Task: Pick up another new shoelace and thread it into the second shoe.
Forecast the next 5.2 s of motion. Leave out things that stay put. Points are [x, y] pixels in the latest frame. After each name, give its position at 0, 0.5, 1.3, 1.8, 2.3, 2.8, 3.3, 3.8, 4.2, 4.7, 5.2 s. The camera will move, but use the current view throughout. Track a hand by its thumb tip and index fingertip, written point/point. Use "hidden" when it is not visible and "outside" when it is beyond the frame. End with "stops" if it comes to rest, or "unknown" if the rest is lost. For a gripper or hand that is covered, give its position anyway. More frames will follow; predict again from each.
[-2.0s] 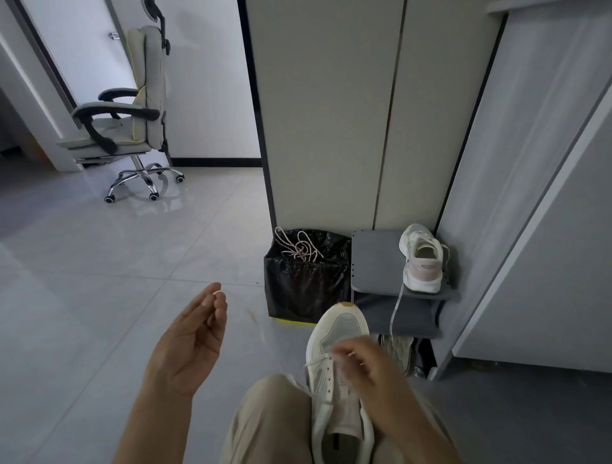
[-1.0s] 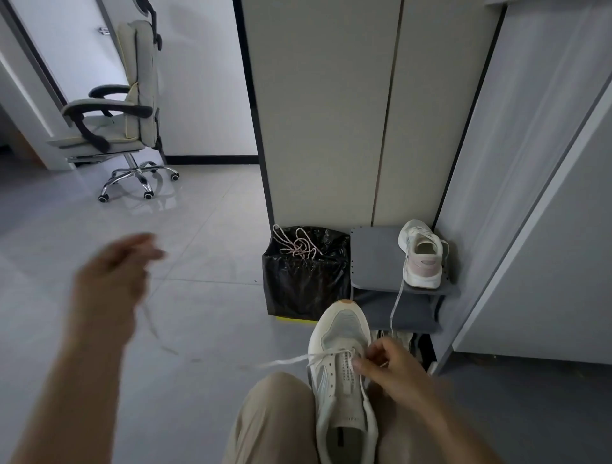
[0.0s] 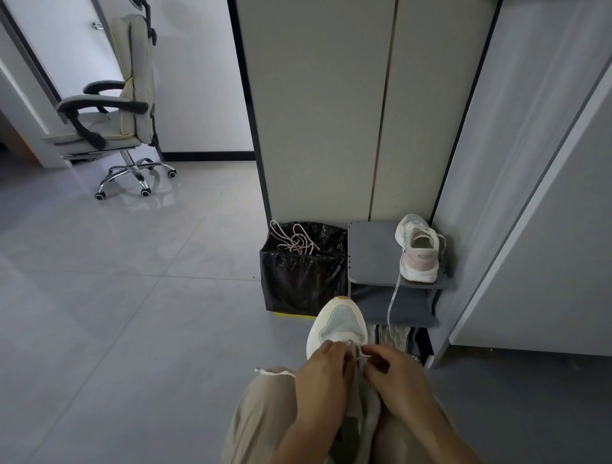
white sneaker with tan toe tip: [355, 381] [363, 385] [356, 402] [356, 393] [358, 395] [359, 395] [339, 391] stops
flat white shoelace: [279, 373] [283, 380] [282, 386] [287, 374] [288, 369] [290, 367] [375, 355] [366, 358] [367, 372] [367, 356] [368, 355]
left hand: [353, 353]/[354, 355] [364, 387]/[359, 392] [351, 380]/[357, 383] [351, 365]/[355, 357] [356, 364]/[362, 368] [358, 370]/[358, 372] [290, 350]/[290, 328] [299, 362]/[315, 356] [324, 362]/[325, 361] [314, 359]/[315, 363] [322, 355]/[322, 359]
right hand: [361, 359]/[356, 340] [363, 376]/[359, 357] [361, 396]/[360, 372] [360, 371]/[361, 352] [368, 370]/[363, 355] [363, 367]/[361, 358] [482, 349]/[475, 346] [399, 347]/[402, 352] [377, 370]/[372, 348] [418, 356]/[420, 363] [400, 347]/[402, 356]

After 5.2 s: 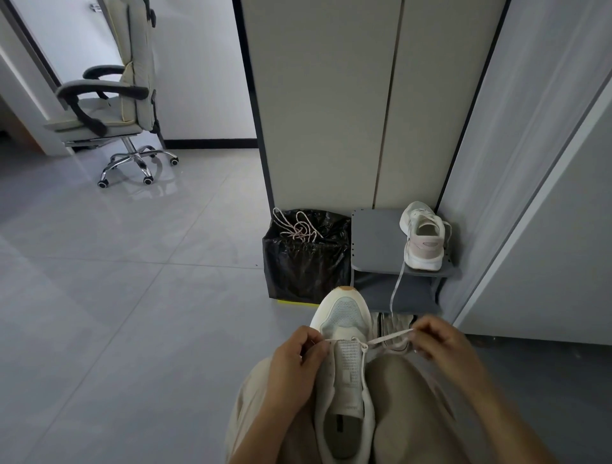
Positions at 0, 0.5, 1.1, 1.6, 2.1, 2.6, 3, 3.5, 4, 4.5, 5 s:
white sneaker with tan toe tip: [343, 373] [345, 373] [335, 381] [335, 381] [335, 381] [335, 381] [335, 381] [335, 324] [336, 381] [329, 385] [326, 380]
flat white shoelace: [371, 342] [372, 345] [332, 307] [299, 338] [366, 345] [363, 362] [333, 342] [334, 346] [337, 339] [329, 345] [337, 347]
left hand: [325, 341]/[325, 345] [329, 339]/[330, 343] [297, 316]/[297, 312] [296, 330]/[297, 338] [270, 353]/[276, 359] [310, 341]/[306, 348] [321, 325]/[324, 328] [370, 428]/[363, 390] [331, 342]/[328, 326] [333, 346]/[332, 334] [320, 346]/[323, 330]
right hand: [404, 333]/[406, 343] [383, 352]/[380, 329] [356, 304]/[353, 304] [299, 348]/[292, 314] [415, 320]/[413, 330] [424, 350]/[420, 322] [334, 341]/[333, 342] [332, 332]/[334, 333] [344, 372]/[351, 361] [338, 367]/[344, 360] [335, 345]/[339, 350]

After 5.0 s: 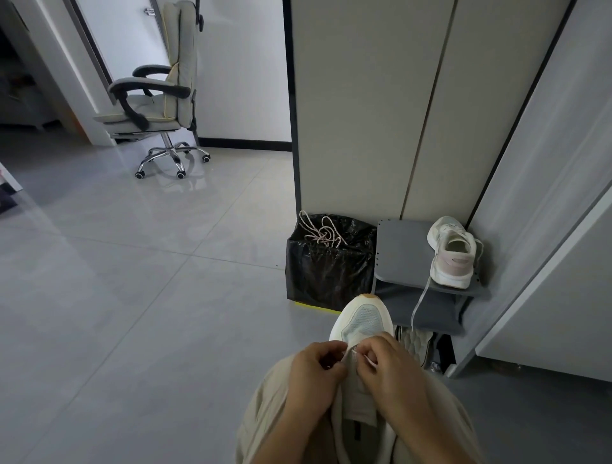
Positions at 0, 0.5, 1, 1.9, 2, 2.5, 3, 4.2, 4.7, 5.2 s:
white sneaker with tan toe tip: [355, 383] [351, 383] [359, 386] [348, 386] [350, 381] [352, 381] [352, 375] [366, 368] [367, 374] [363, 374]
flat white shoelace: [360, 354] [348, 351] [350, 353] [349, 349] [349, 347] [349, 349] [348, 348] [328, 346] [349, 366] [319, 348]
left hand: [342, 351]/[346, 335] [344, 353]/[350, 341] [359, 349]/[355, 338] [355, 351]/[353, 341] [348, 351]/[350, 338] [346, 353]/[350, 339] [346, 349]/[349, 338] [119, 337]/[128, 332] [347, 342]/[345, 350] [232, 336]/[237, 323]
right hand: [357, 351]/[361, 357] [352, 350]/[355, 360] [355, 372]/[363, 365] [351, 369]/[361, 366] [353, 354]/[360, 361] [356, 377]/[361, 371] [349, 359]/[355, 366] [400, 347]/[389, 349] [383, 350]/[389, 359] [382, 347]/[386, 357]

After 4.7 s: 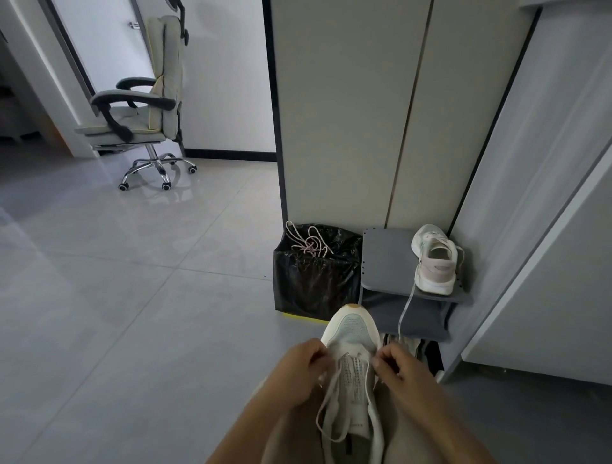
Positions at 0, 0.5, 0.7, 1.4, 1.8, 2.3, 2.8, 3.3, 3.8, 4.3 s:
flat white shoelace: [335, 378] [306, 360] [345, 353] [341, 358] [350, 359] [380, 338] [352, 336] [358, 356] [346, 365] [348, 367]
left hand: [333, 353]/[330, 362] [216, 351]/[221, 338] [334, 353]/[335, 342] [335, 361]/[337, 346] [327, 354]/[328, 359] [401, 379]/[404, 373] [271, 336]/[270, 344] [343, 358]/[341, 360] [348, 368]/[342, 384] [339, 367]/[333, 367]
right hand: [368, 360]/[374, 369] [368, 357]/[371, 366] [370, 358]/[375, 369] [369, 361]/[374, 376] [371, 361]/[379, 380] [392, 311]/[368, 310] [439, 327]/[435, 327] [360, 346]/[364, 353] [343, 381]/[337, 373] [351, 369]/[354, 369]

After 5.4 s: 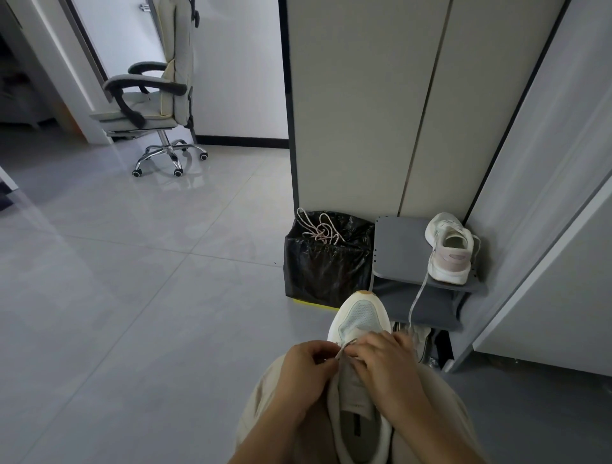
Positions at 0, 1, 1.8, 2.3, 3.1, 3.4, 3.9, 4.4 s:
white sneaker with tan toe tip: [353, 380] [361, 378] [361, 378] [359, 379] [357, 374] [356, 372] [364, 372] [363, 377]
flat white shoelace: [343, 348] [317, 355] [379, 335] [323, 360] [343, 348] [356, 343] [363, 344] [337, 351]
left hand: [342, 355]/[352, 353] [98, 384]/[109, 379] [340, 344]/[338, 345] [262, 377]/[276, 373] [311, 356]/[310, 363] [340, 331]/[340, 331] [347, 343]/[345, 343] [343, 286]/[339, 268]
right hand: [349, 349]/[345, 357] [405, 328]/[404, 324] [406, 329]/[392, 313] [376, 344]/[374, 330] [378, 339]/[382, 323] [362, 363]/[370, 327] [378, 364]/[379, 339] [354, 354]/[356, 328]

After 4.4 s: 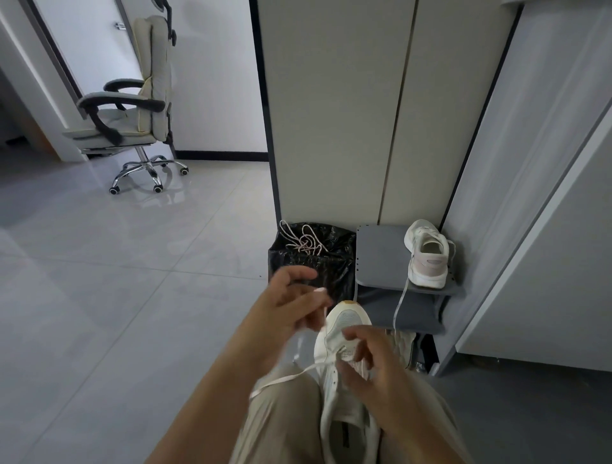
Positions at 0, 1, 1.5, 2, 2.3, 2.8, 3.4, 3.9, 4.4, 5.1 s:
white sneaker with tan toe tip: [338, 386] [338, 386] [338, 386] [338, 386] [352, 393] [361, 391] [360, 391] [366, 391] [348, 388] [348, 388]
flat white shoelace: [319, 362] [326, 329] [289, 334] [349, 357] [353, 355] [274, 379] [276, 378] [280, 377] [374, 363] [371, 364]
left hand: [323, 297]/[319, 279] [279, 317]/[284, 324] [348, 352]/[353, 325] [348, 343]/[351, 338] [347, 352]/[346, 351] [363, 371]/[362, 374] [368, 377]/[369, 378] [355, 350]/[358, 347] [314, 360]/[313, 353] [310, 348]/[311, 358]
right hand: [338, 363]/[338, 337] [374, 343]/[371, 345] [332, 343]/[332, 348] [348, 348]/[348, 353] [358, 356]/[364, 353] [367, 366]/[363, 357] [367, 357]/[368, 363] [365, 361]/[367, 361] [503, 357]/[503, 372] [482, 377]/[483, 385]

